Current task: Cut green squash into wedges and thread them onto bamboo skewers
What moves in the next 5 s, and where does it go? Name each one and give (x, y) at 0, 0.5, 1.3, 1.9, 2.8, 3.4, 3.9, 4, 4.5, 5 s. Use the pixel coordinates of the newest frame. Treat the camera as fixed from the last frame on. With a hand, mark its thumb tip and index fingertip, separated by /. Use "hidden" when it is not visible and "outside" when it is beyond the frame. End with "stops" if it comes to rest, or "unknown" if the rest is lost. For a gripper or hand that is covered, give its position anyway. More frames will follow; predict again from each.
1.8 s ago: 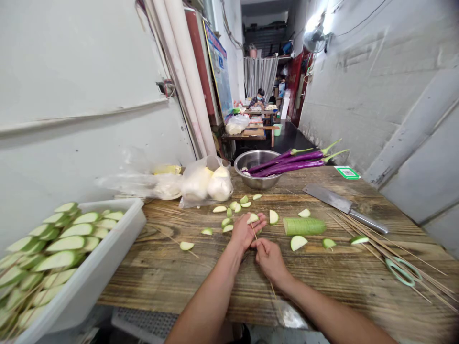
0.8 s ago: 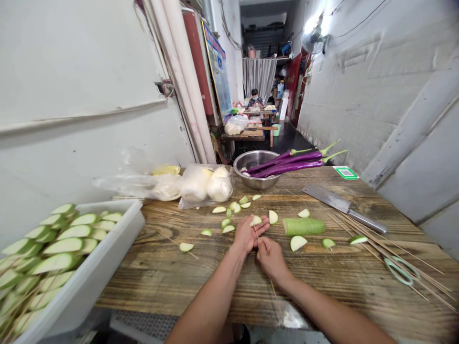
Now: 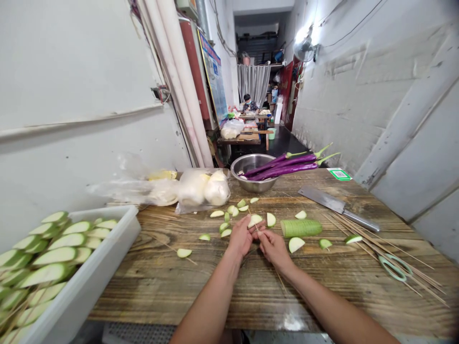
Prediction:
bamboo skewer: (269, 254) (269, 256) (270, 254) (307, 215) (266, 245) (264, 256) stops
green squash wedge: (255, 221) (252, 220) (256, 225) (308, 205) (258, 231) (254, 241) stops
left hand: (252, 215)/(254, 216) (251, 217)/(252, 215) (256, 219)/(256, 219) (274, 229)/(277, 216) (237, 209)/(239, 207) (228, 208)/(231, 207) (229, 208)/(231, 208) (230, 208)/(231, 208) (231, 208)/(232, 209) (234, 209)/(235, 209)
right hand: (259, 233)/(255, 240) (260, 237)/(255, 244) (261, 235)/(255, 241) (305, 212)/(296, 212) (262, 236)/(258, 243) (257, 247)/(254, 255) stops

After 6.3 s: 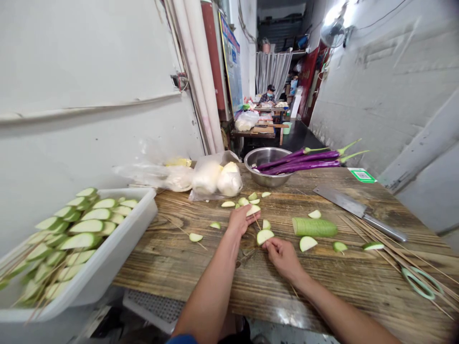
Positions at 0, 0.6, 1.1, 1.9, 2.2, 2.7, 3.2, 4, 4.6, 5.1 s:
bamboo skewer: (275, 255) (275, 254) (275, 251) (276, 243) (313, 220) (344, 224) (276, 246) (274, 253) stops
green squash wedge: (265, 236) (265, 236) (266, 232) (271, 227) (315, 207) (347, 208) (269, 232) (265, 237) stops
green squash wedge: (252, 210) (255, 210) (258, 212) (269, 217) (315, 195) (351, 197) (263, 222) (259, 228) stops
green squash wedge: (308, 244) (308, 244) (308, 244) (308, 244) (308, 244) (311, 245) (252, 203) (245, 204) stops
left hand: (252, 205)/(253, 206) (255, 206)/(254, 207) (256, 205)/(258, 207) (270, 208)/(270, 210) (279, 219)/(277, 219) (311, 249)/(305, 243) (250, 201)/(253, 201) (243, 201)/(246, 199) stops
right hand: (267, 242)/(263, 251) (267, 242)/(263, 250) (268, 238)/(263, 246) (273, 234)/(267, 240) (314, 217)/(304, 216) (347, 214)/(333, 210) (274, 239)/(268, 246) (268, 245)/(263, 252) stops

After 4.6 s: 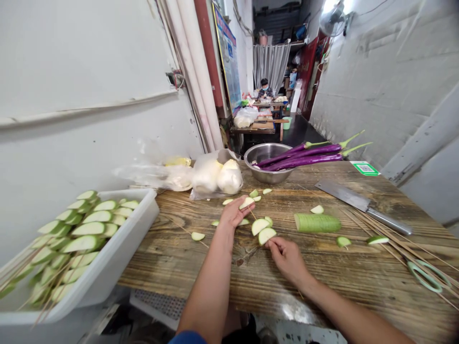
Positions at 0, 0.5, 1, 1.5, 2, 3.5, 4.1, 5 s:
green squash wedge: (247, 203) (247, 203) (247, 204) (247, 203) (246, 203) (249, 205) (252, 207) (255, 207)
left hand: (245, 199)/(247, 197) (245, 199)/(247, 197) (246, 200)/(248, 198) (245, 200)/(248, 199) (245, 200)/(246, 198) (247, 201)/(249, 200) (251, 203)/(254, 202) (254, 203)/(256, 203)

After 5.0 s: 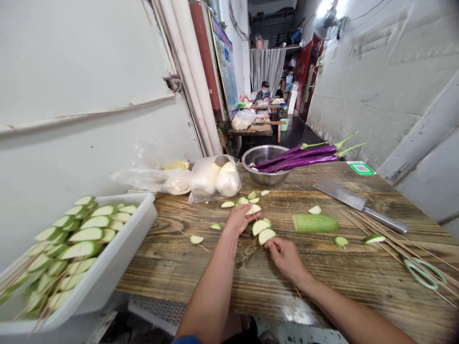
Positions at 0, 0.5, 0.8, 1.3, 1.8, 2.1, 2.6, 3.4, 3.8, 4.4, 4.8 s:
bamboo skewer: (276, 252) (276, 252) (276, 251) (277, 244) (279, 234) (281, 232) (282, 233) (274, 237) (280, 238) (285, 236) (285, 236)
green squash wedge: (266, 236) (267, 236) (267, 234) (269, 227) (271, 220) (273, 221) (274, 221) (267, 226) (269, 227) (274, 224) (276, 226)
green squash wedge: (260, 226) (261, 226) (262, 225) (264, 218) (266, 211) (266, 211) (268, 210) (259, 217) (261, 219) (266, 218) (267, 220)
green squash wedge: (253, 209) (254, 210) (257, 212) (262, 209) (263, 201) (259, 203) (262, 199) (252, 207) (251, 211) (248, 207) (246, 207)
left hand: (252, 205)/(254, 205) (253, 206)/(254, 205) (257, 207)/(259, 207) (261, 203)/(266, 204) (263, 206)/(264, 202) (258, 201)/(265, 198) (261, 203)/(265, 198) (242, 203)/(244, 195) (249, 201)/(254, 200) (254, 210)/(254, 205) (251, 210)/(250, 204)
right hand: (269, 242)/(265, 251) (270, 242)/(266, 251) (270, 241)/(265, 249) (272, 234)/(266, 240) (275, 229)/(267, 230) (278, 230)/(272, 226) (280, 228)/(274, 225) (269, 235)/(267, 242) (273, 232)/(271, 237) (278, 229)/(276, 234) (281, 233)/(278, 236)

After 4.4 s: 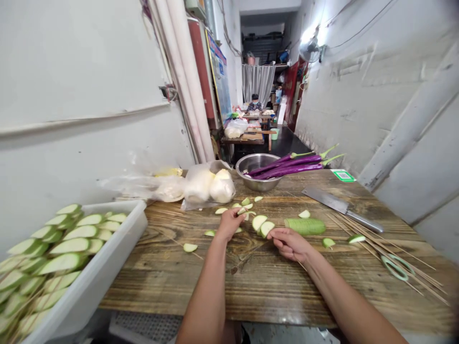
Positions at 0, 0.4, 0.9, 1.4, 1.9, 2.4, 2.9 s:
green squash wedge: (267, 228) (268, 230) (270, 234) (275, 221) stops
green squash wedge: (259, 223) (260, 224) (261, 228) (273, 215) stops
green squash wedge: (242, 212) (240, 212) (234, 209) (218, 220) (216, 234) hidden hidden
left hand: (247, 215)/(248, 210) (245, 215)/(244, 210) (238, 213)/(235, 206) (222, 204)/(219, 213) (226, 213)/(224, 210) (228, 228)/(227, 225) (220, 209)/(221, 206)
right hand: (271, 233)/(269, 237) (273, 236)/(270, 240) (277, 241)/(274, 245) (276, 234)/(273, 234) (279, 231)/(281, 232) (272, 235)/(271, 237) (270, 238)/(267, 237)

